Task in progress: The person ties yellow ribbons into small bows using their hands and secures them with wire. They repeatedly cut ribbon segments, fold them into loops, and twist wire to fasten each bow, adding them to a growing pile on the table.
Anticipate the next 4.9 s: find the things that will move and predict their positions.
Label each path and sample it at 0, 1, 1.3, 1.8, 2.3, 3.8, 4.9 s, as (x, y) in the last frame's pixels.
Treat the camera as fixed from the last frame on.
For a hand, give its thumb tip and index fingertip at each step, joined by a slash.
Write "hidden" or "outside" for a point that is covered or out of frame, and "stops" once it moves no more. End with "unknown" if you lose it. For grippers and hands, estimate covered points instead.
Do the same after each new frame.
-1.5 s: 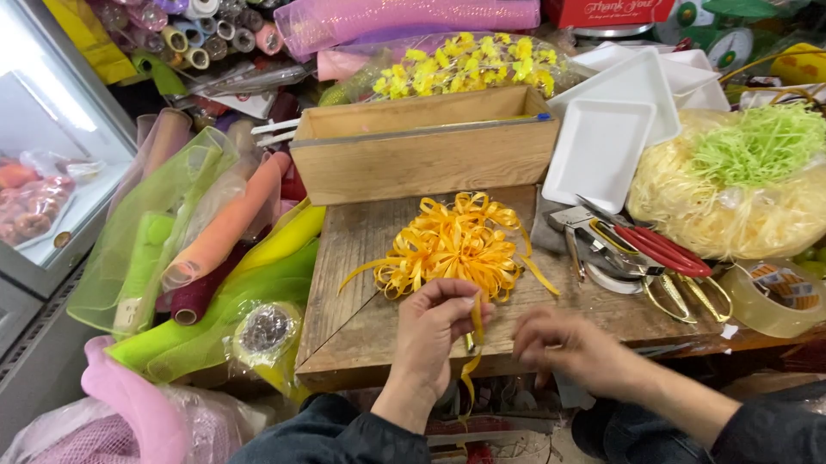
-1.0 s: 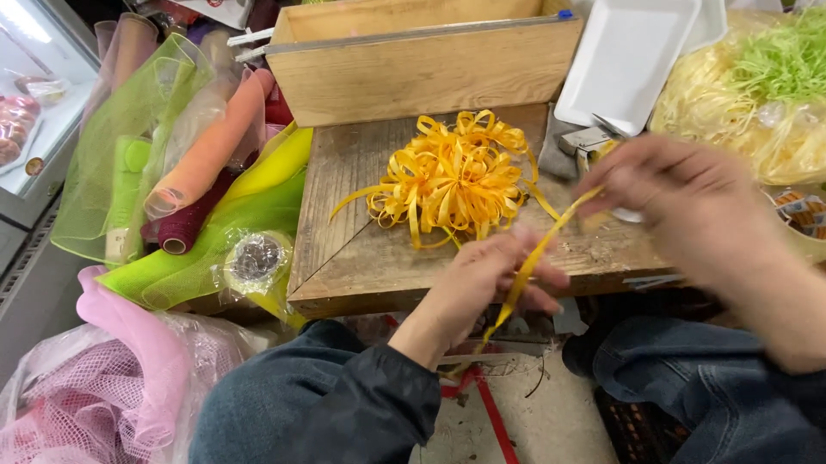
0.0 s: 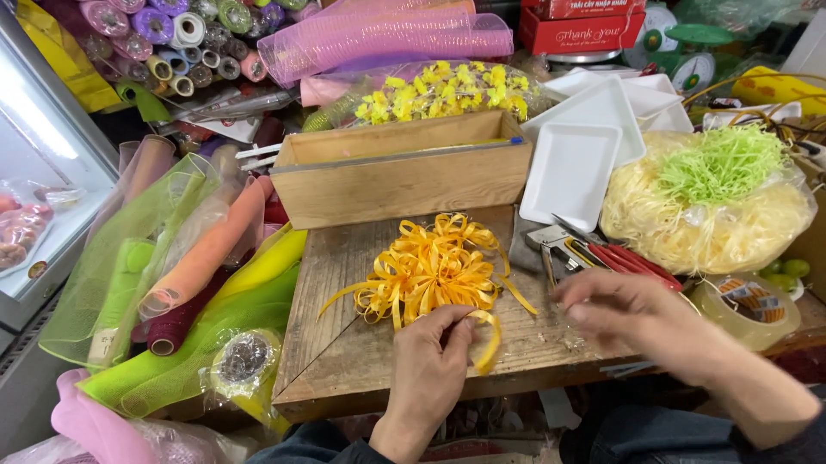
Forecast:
yellow ribbon strip looped into a bow: (490, 335) (545, 308) (540, 304) (541, 332) (515, 321) (503, 327) (529, 321)
left hand: (471, 322)/(484, 318) (475, 335)/(477, 346) (509, 339)/(513, 332) (541, 360)/(542, 347) (516, 338)/(503, 328) (504, 324)/(492, 325) (525, 336)/(527, 325)
right hand: (569, 315)/(563, 314) (596, 274)/(586, 274) (570, 286)/(565, 286) (538, 301)/(532, 303) (564, 304)/(558, 306) (541, 338)/(538, 332) (526, 330)/(522, 333)

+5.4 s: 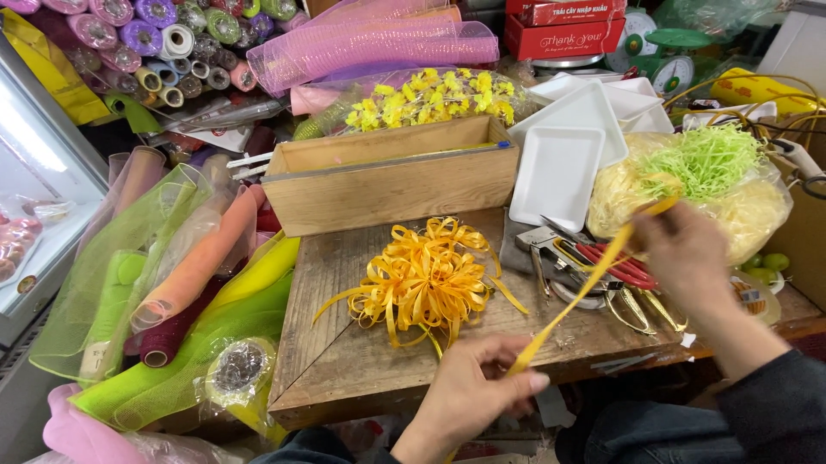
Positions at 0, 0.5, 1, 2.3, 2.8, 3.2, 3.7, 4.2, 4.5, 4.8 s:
yellow ribbon strip looped into a bow: (594, 277) (512, 409) (528, 394) (530, 324) (522, 341) (524, 327) (562, 321) (534, 324) (531, 326) (523, 331)
left hand: (544, 383)/(537, 352) (474, 305)/(465, 280) (521, 340)/(538, 383) (505, 339)/(503, 311) (508, 345)/(523, 309) (507, 345)/(507, 305) (515, 349)/(517, 346) (508, 335)/(494, 311) (508, 336)/(505, 310) (519, 344)/(519, 310)
right hand: (638, 222)/(635, 222) outside (523, 433)/(536, 430) (531, 321)/(519, 322) (512, 336)/(503, 326) (526, 321)/(524, 323) (556, 317)/(548, 322) (536, 318)/(522, 315) (532, 320)/(524, 322) (517, 333)/(512, 329)

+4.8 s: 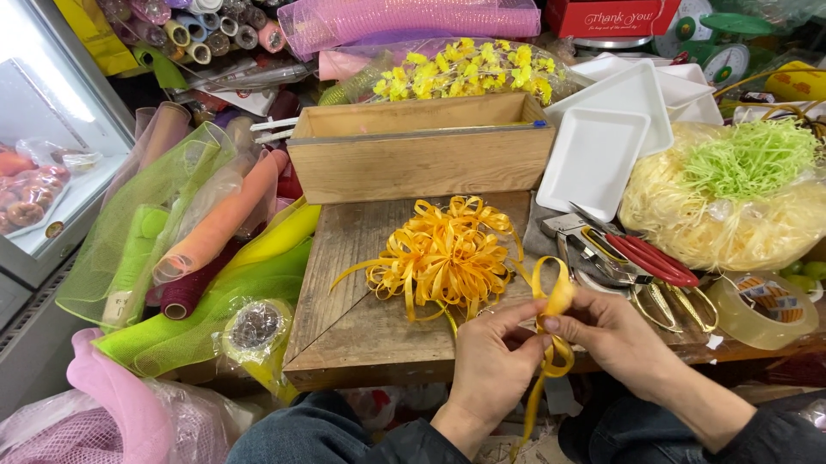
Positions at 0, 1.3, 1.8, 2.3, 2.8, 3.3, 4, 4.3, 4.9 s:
yellow ribbon strip looped into a bow: (551, 322) (526, 438) (593, 425) (561, 320) (561, 316) (554, 323) (552, 316) (584, 317) (559, 318)
left hand: (548, 335)/(550, 300) (507, 304)/(475, 321) (584, 368)/(595, 391) (506, 294)/(490, 294) (528, 326)/(523, 296) (529, 332)/(526, 291) (526, 338)/(522, 289) (540, 348)/(539, 349) (522, 325)/(529, 305)
right hand: (544, 324)/(538, 319) (548, 461)/(550, 449) outside (557, 314)/(558, 320) (560, 312)/(547, 310) (551, 321)/(533, 307) (554, 311)/(550, 311) (581, 311)/(565, 319) (557, 319)/(538, 312)

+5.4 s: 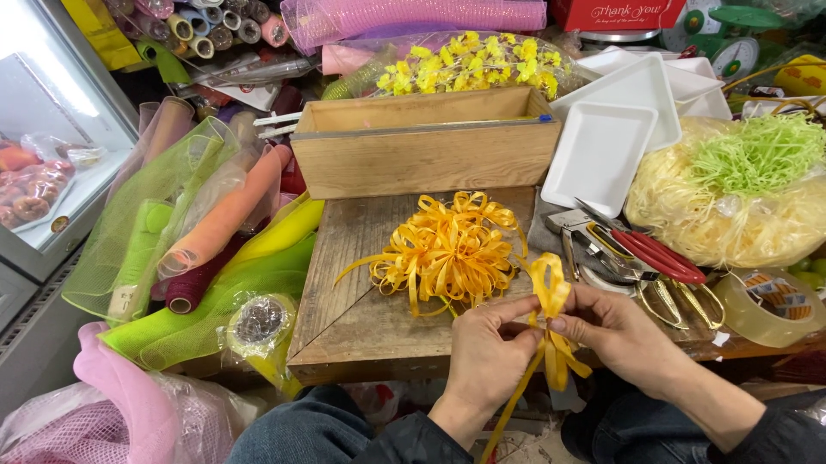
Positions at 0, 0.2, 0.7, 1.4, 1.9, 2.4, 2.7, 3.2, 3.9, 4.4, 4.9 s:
yellow ribbon strip looped into a bow: (550, 322) (550, 321) (611, 238) (559, 414) (572, 420) (562, 319) (564, 314) (565, 316) (556, 328) (584, 312) (593, 306)
left hand: (538, 330)/(546, 300) (542, 332)/(556, 294) (576, 365)/(560, 316) (519, 308)/(494, 307) (572, 349)/(596, 370) (518, 301)/(497, 295) (525, 313)/(527, 294) (540, 337)/(538, 295) (553, 348)/(568, 302) (553, 347)/(541, 295) (546, 319)/(543, 329)
right hand: (550, 323)/(548, 324) (543, 327)/(541, 316) (615, 252)/(609, 252) (579, 452)/(550, 449) outside (560, 315)/(556, 315) (564, 308)/(549, 301) (565, 315)/(559, 322) (542, 327)/(530, 319) (583, 309)/(568, 313) (594, 305)/(588, 307)

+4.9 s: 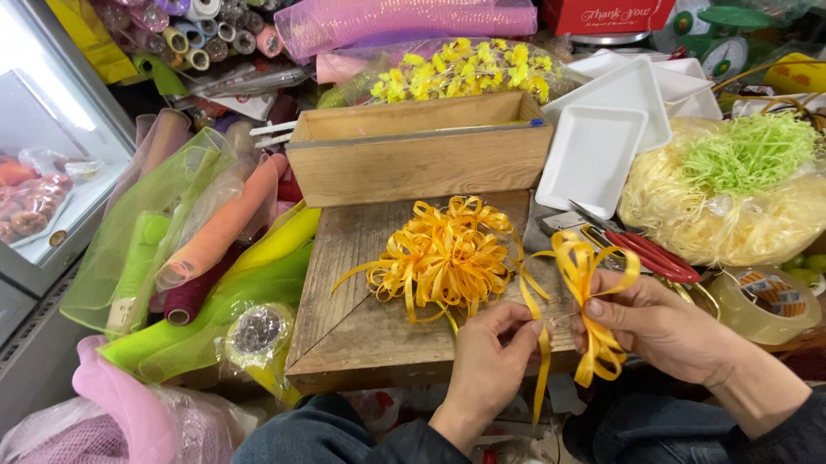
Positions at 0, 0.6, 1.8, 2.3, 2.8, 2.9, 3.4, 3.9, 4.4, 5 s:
yellow ribbon strip looped into a bow: (587, 309) (570, 311) (644, 256) (552, 429) (610, 443) outside (563, 341) (584, 318) (583, 319) (566, 327)
left hand: (541, 323)/(539, 334) (536, 327)/(540, 309) (619, 451)/(643, 450) (536, 344)/(515, 393) (603, 397)/(610, 417) (604, 395)/(602, 417) (500, 304)/(503, 300) (520, 314)/(513, 313) (543, 338)/(539, 309) (545, 339)/(540, 308)
right hand: (589, 308)/(583, 310) (571, 311)/(575, 314) (659, 263)/(656, 269) (559, 453)/(543, 458) unknown

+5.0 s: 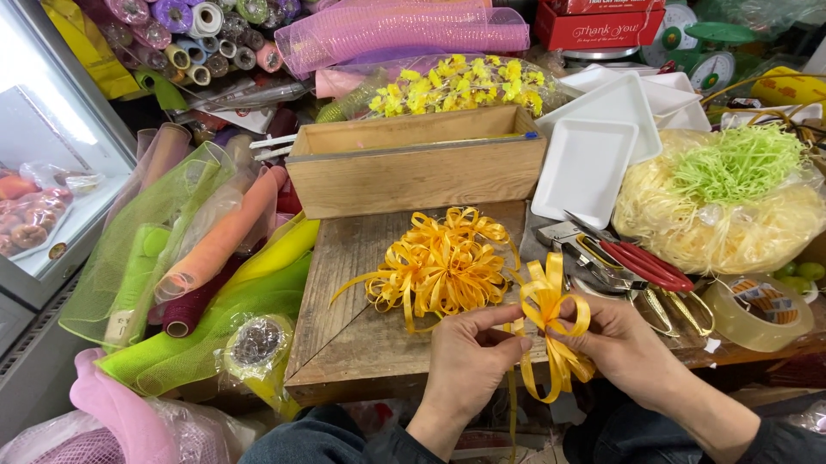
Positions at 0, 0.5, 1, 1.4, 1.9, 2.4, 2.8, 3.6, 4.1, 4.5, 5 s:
yellow ribbon strip looped into a bow: (552, 327) (549, 323) (536, 333) (550, 327) (589, 322) (562, 325) (559, 326) (536, 331) (664, 229) (605, 324) (526, 449)
left hand: (531, 339)/(526, 308) (530, 337)/(523, 305) (533, 341)/(547, 320) (522, 349)/(531, 292) (537, 344)/(540, 351) (535, 338)/(514, 315) (534, 340)/(533, 312) (547, 353)/(535, 304) (611, 434)/(604, 440) (490, 310)/(482, 297) (564, 372)/(584, 411)
right hand: (549, 328)/(555, 335) (550, 324)/(535, 324) (535, 338)/(532, 336) (550, 330)/(551, 329) (583, 321)/(568, 324) (563, 326)/(555, 326) (557, 327)/(559, 327) (535, 338)/(525, 336) (662, 238)/(659, 244) unknown

